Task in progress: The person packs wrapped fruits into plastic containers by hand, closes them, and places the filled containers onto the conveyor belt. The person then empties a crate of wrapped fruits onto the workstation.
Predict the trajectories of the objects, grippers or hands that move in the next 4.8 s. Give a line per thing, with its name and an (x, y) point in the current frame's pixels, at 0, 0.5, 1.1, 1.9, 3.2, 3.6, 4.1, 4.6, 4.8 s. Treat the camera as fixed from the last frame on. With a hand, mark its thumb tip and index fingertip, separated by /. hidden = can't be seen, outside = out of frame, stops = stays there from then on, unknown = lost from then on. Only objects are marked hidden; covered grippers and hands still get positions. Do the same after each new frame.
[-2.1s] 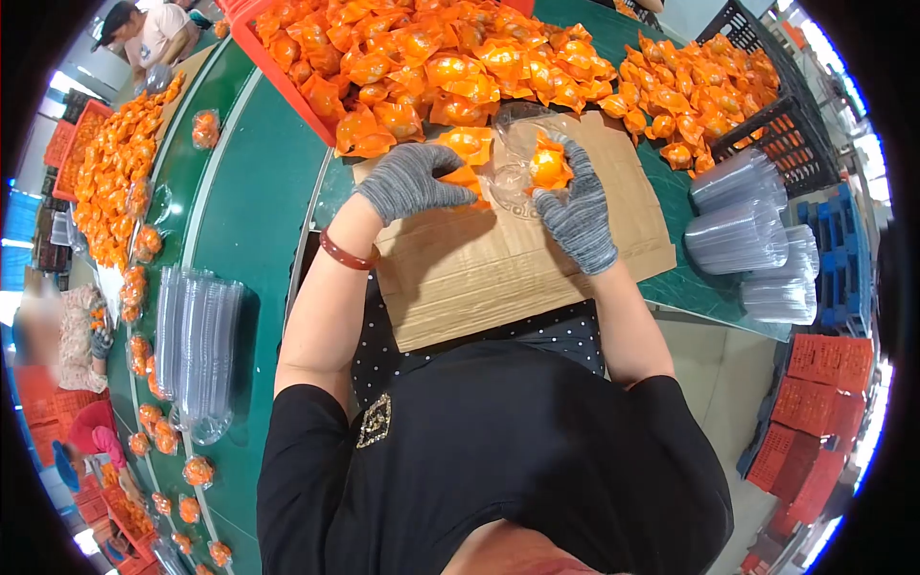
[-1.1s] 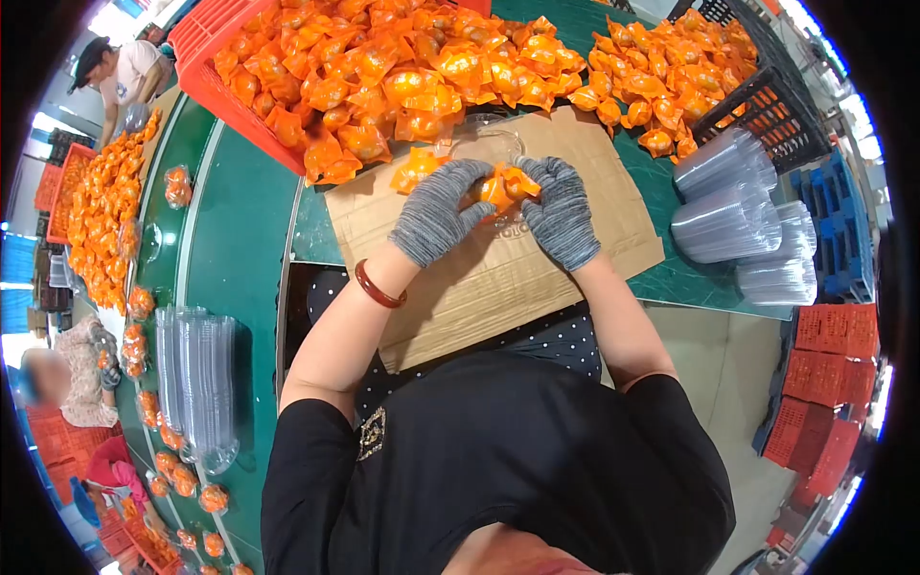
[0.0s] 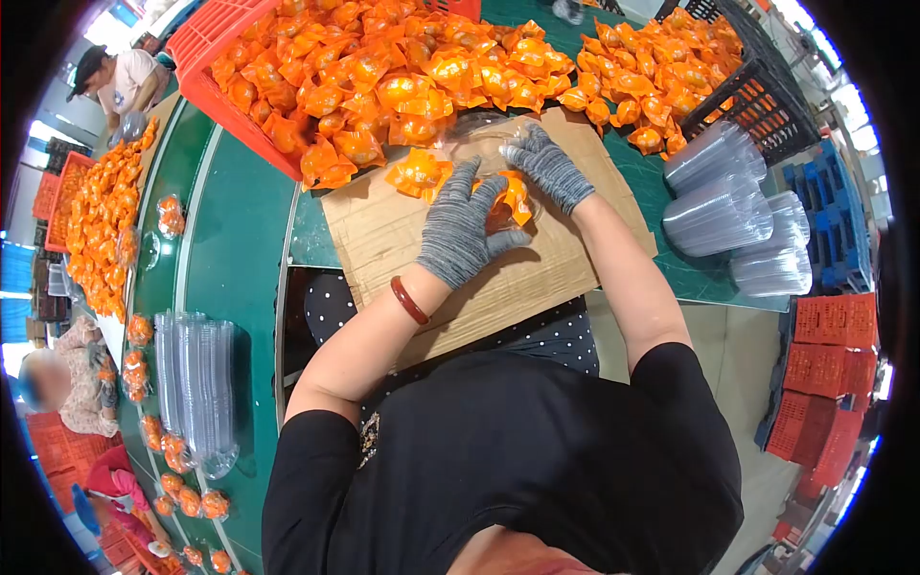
clear plastic clamshell container: (492, 172) (498, 172) (495, 193) (502, 197) (159, 235) stops
clear plastic clamshell container: hidden hidden hidden hidden hidden hidden (696, 115) (423, 194) (502, 198)
fruit in orange wrapper: (515, 198) (512, 175) (511, 187) (514, 195) (162, 225) stops
fruit in orange wrapper: (493, 206) (494, 175) (487, 186) (490, 192) (153, 248) stops
fruit in orange wrapper: (420, 174) (420, 174) (420, 174) (420, 174) (420, 174) (420, 174) (426, 171) (359, 203) (373, 215)
left hand: (512, 222)/(499, 182) (501, 195)/(481, 159) (479, 202)/(452, 168) (494, 225)/(490, 202) (211, 219)/(204, 217) (375, 175)/(371, 159) (442, 193)/(415, 168) (345, 203)/(345, 195) (379, 219)/(362, 187)
right hand: (502, 153)/(529, 125) (510, 185)/(512, 151) (510, 211)/(516, 166) (506, 223)/(517, 173) (617, 204)/(632, 180) (730, 202)/(739, 189) (687, 182)/(701, 164) (455, 176)/(448, 156) (462, 90)/(457, 51)

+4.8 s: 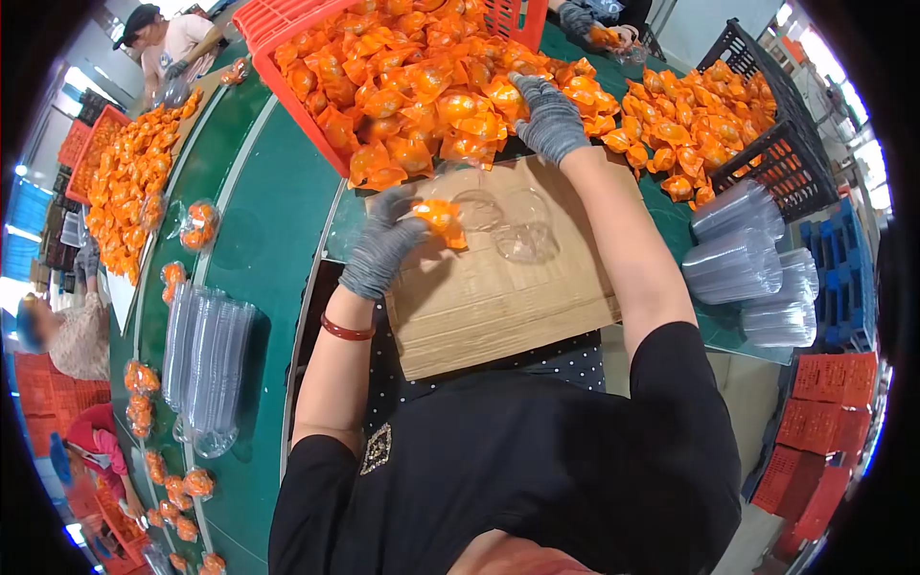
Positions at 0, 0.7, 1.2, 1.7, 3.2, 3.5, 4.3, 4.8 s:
clear plastic clamshell container: (510, 227) (510, 227) (510, 227) (550, 213) (560, 200) (552, 209) stops
fruit in orange wrapper: (437, 220) (477, 207) (569, 242) (563, 230) (562, 207) (553, 218) stops
fruit in orange wrapper: (509, 98) (601, 105) (589, 243) (583, 228) (591, 208) (579, 210) stops
left hand: (427, 227)/(413, 194) (478, 224)/(459, 193) (552, 254)/(540, 222) (540, 247)/(544, 209) (534, 185)/(528, 160) (537, 242)/(543, 197) (525, 212)/(525, 198) (529, 236)/(523, 212)
right hand: (518, 117)/(519, 79) (611, 105)/(593, 99) (572, 214)/(582, 202) (563, 223)/(568, 204) (552, 214)/(566, 193) (545, 236)/(564, 198) (538, 235)/(564, 200) (539, 233)/(557, 203)

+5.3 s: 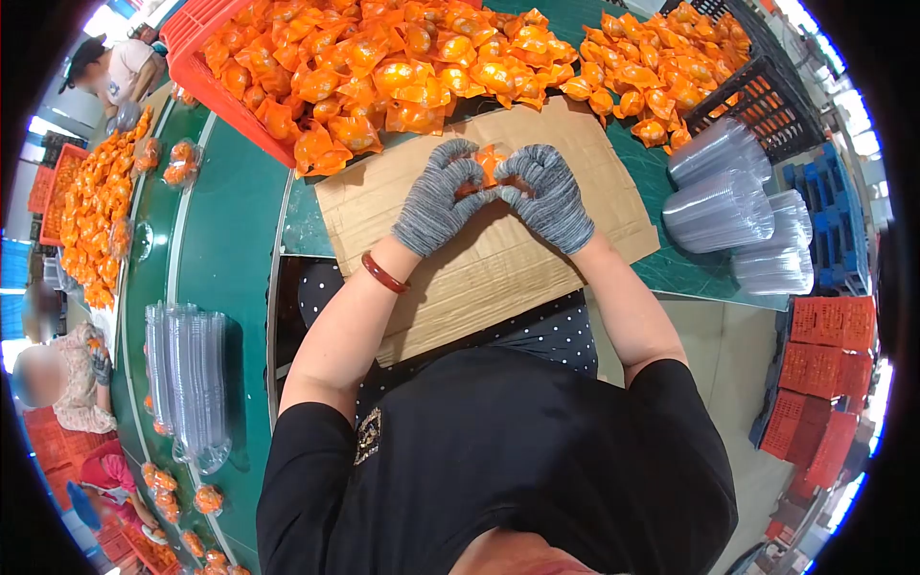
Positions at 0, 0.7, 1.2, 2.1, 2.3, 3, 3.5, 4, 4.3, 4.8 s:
clear plastic clamshell container: (490, 170) (188, 251) (124, 273) stops
clear plastic clamshell container: hidden hidden hidden (585, 114) (445, 172) (427, 194) (427, 194) (427, 194) (437, 181) (444, 170)
fruit in orange wrapper: (480, 170) (186, 269) (120, 290) stops
fruit in orange wrapper: (500, 167) (179, 239) (126, 264) stops
fruit in orange wrapper: hidden hidden hidden (401, 83) (416, 81) (398, 142) (400, 183) (449, 181) (456, 186) (456, 182)
fruit in orange wrapper: hidden hidden hidden hidden hidden (424, 109) (491, 126) (479, 171) (474, 176) (487, 154)
left hand: (489, 196)/(482, 174) (235, 227)/(245, 212) (298, 162)/(281, 151) (409, 102)/(400, 51) (396, 87)/(391, 51) (398, 163)/(392, 119) (410, 189)/(398, 170) (456, 204)/(431, 170) (446, 214)/(438, 168) (452, 211)/(439, 172)
right hand: (503, 194)/(505, 173) (561, 210)/(562, 184) (725, 182)/(746, 167) (604, 170)/(589, 148) (495, 224)/(482, 210) (410, 139)/(380, 86) (487, 139)/(499, 100) (469, 194)/(476, 160) (475, 195)/(473, 153) (474, 187)/(491, 140)

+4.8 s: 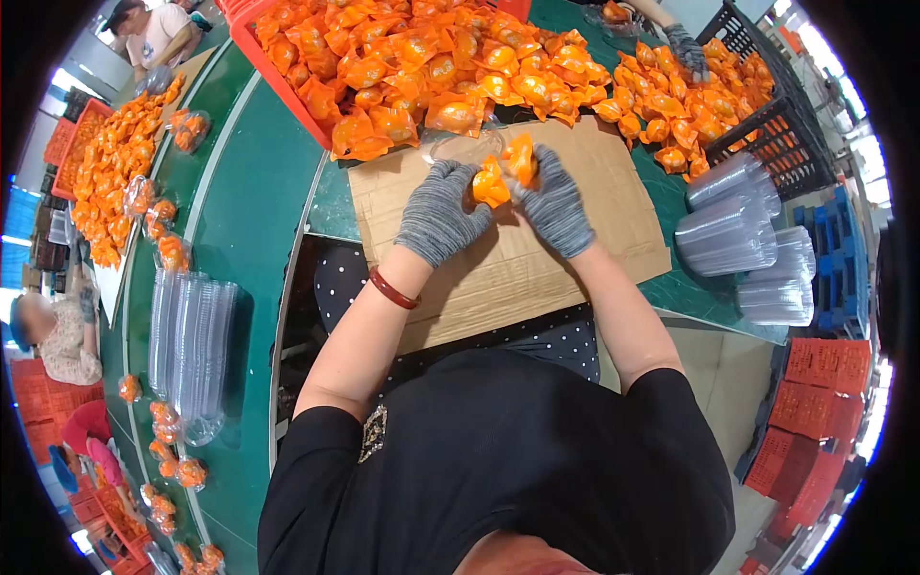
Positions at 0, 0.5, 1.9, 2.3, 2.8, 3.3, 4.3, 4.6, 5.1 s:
clear plastic clamshell container: (482, 170) (479, 169) (491, 172) (488, 171) (395, 191) (142, 239) stops
fruit in orange wrapper: (489, 184) (487, 178) (484, 164) (479, 166) (370, 183) (141, 247) stops
fruit in orange wrapper: (520, 161) (511, 168) (507, 161) (500, 164) (385, 192) (147, 232) stops
fruit in orange wrapper: hidden hidden hidden hidden hidden hidden (332, 113) (325, 134) (407, 199)
fruit in orange wrapper: hidden hidden hidden hidden hidden hidden hidden (344, 115) (424, 153)
left hand: (485, 210)/(476, 171) (477, 202)/(451, 161) (482, 206)/(475, 184) (477, 203)/(471, 189) (441, 202)/(432, 185) (207, 180)/(222, 172) (385, 154)/(357, 113) (344, 123)/(325, 107) (393, 173)/(421, 143)
right hand: (506, 190)/(527, 148) (490, 188)/(514, 154) (498, 207)/(506, 178) (498, 204)/(503, 177) (494, 205)/(489, 187) (609, 215)/(619, 191) (763, 205)/(772, 206) (756, 198)/(769, 199) (473, 241)/(479, 220)

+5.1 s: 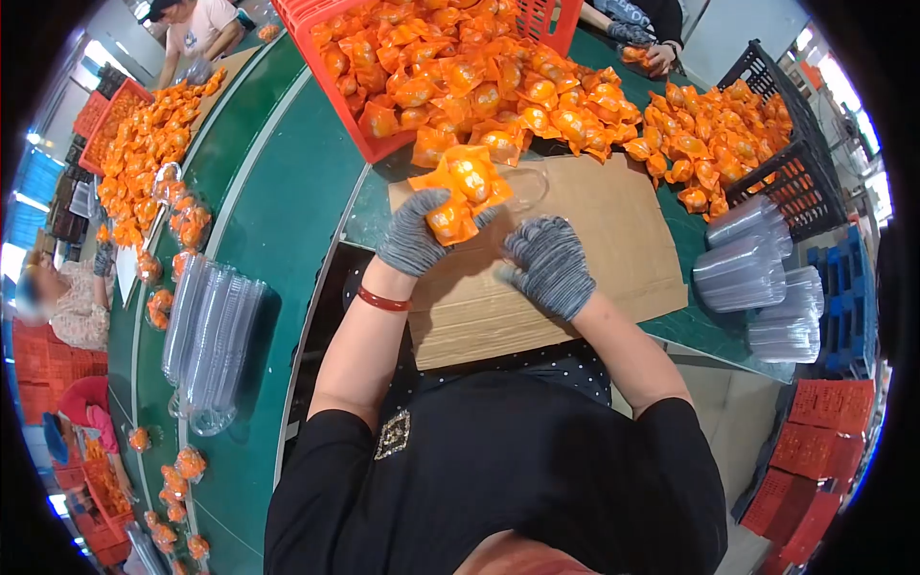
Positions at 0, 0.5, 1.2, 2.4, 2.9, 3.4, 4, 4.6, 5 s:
clear plastic clamshell container: (520, 201) (522, 201) (522, 201) (522, 201) (522, 201) (523, 209) (524, 206) (538, 226) (529, 217)
fruit in orange wrapper: (450, 218) (490, 252) (498, 206) (517, 180) (525, 219) (538, 209) (537, 222) (534, 228) (523, 217)
fruit in orange wrapper: (470, 177) (523, 250) (543, 214) (550, 197) (566, 216) (557, 208) (551, 212) (553, 221) (539, 213)
left hand: (441, 193)/(466, 167) (515, 283)/(495, 245) (508, 243)/(499, 198) (511, 200)/(484, 151) (504, 241)/(508, 193) (517, 234)/(513, 190) (524, 246)/(516, 208) (539, 244)/(533, 197) (514, 248)/(516, 213)
right hand: (507, 265)/(513, 245) (511, 282)/(519, 240) (530, 237)/(545, 205) (529, 216)/(541, 193) (548, 220)/(550, 213) (542, 222)/(555, 196) (537, 220)/(547, 206) (535, 221)/(565, 204) (537, 227)/(549, 190)

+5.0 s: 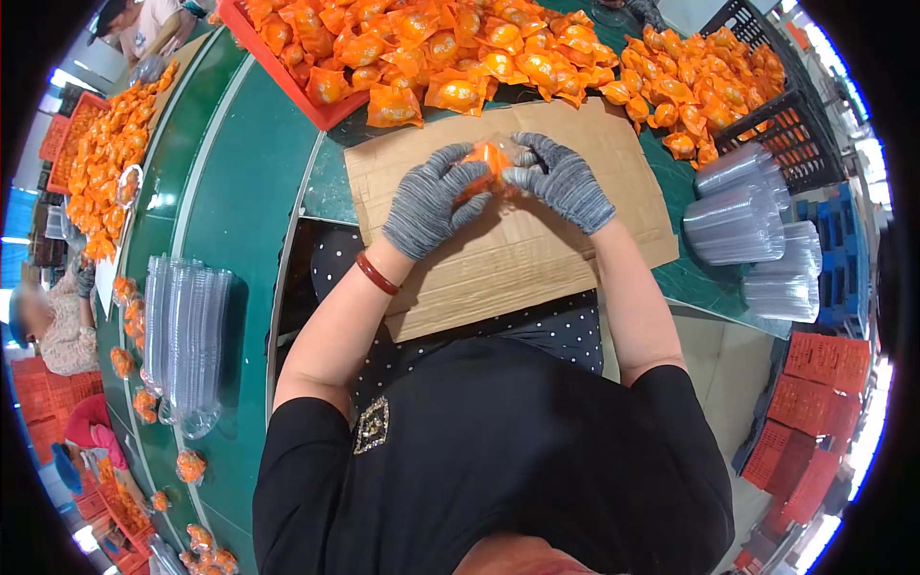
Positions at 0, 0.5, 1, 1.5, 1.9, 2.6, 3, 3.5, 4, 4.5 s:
clear plastic clamshell container: (493, 170) (489, 163) (473, 156) (478, 153) (472, 152) (405, 168) (178, 184) (130, 225) stops
fruit in orange wrapper: (480, 170) (477, 159) (460, 151) (465, 149) (460, 148) (381, 158) (166, 191) (124, 234) stops
fruit in orange wrapper: (500, 164) (495, 161) (482, 152) (485, 152) (479, 150) (419, 173) (189, 176) (136, 218) stops
fruit in orange wrapper: hidden hidden hidden hidden hidden hidden (393, 105) (393, 105) (395, 82) (404, 84)
left hand: (482, 204)/(481, 166) (483, 190)/(472, 164) (476, 188)/(461, 166) (474, 186)/(467, 164) (470, 183)/(462, 163) (426, 186)/(418, 162) (188, 186)/(189, 184) (336, 107)/(334, 99) (443, 96)/(387, 67) (479, 110)/(442, 78)
right hand: (506, 180)/(518, 139) (498, 190)/(507, 144) (494, 187)/(496, 167) (493, 183)/(500, 164) (493, 185)/(491, 159) (481, 190)/(474, 168) (527, 196)/(532, 171) (753, 217)/(768, 214) (764, 227)/(767, 219) (684, 201)/(688, 172)

